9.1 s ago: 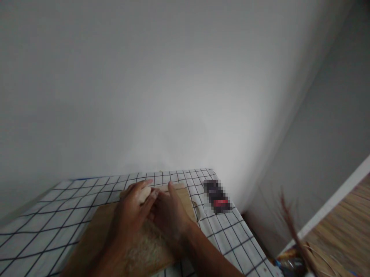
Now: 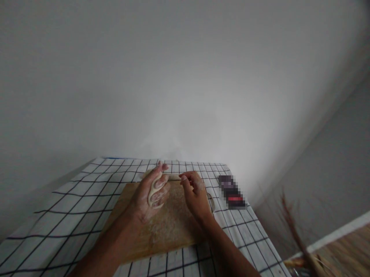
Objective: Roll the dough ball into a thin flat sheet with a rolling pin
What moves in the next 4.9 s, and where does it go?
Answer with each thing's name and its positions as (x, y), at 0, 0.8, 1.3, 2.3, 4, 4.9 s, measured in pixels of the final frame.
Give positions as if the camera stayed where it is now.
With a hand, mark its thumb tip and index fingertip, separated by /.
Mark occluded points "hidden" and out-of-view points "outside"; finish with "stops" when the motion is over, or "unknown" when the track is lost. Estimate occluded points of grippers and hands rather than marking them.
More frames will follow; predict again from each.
pale dough ball: (156, 192) (179, 187) (190, 185) (176, 184) hidden (159, 188)
left hand: (163, 166)/(165, 170) (170, 171)/(192, 177) (175, 172)/(177, 167) (167, 168)/(180, 177) unknown
right hand: (185, 178)/(180, 179) (173, 186)/(169, 182) (204, 167)/(188, 178) (178, 185)/(178, 170) (183, 178)/(178, 183) (182, 178)/(177, 180)

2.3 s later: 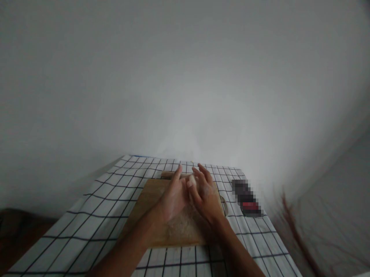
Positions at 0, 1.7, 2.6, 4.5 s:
pale dough ball: (191, 182) hidden (176, 186) (201, 181)
right hand: (193, 184)/(193, 170) (197, 178)/(193, 182) (197, 177)/(192, 180) (192, 183)/(196, 170)

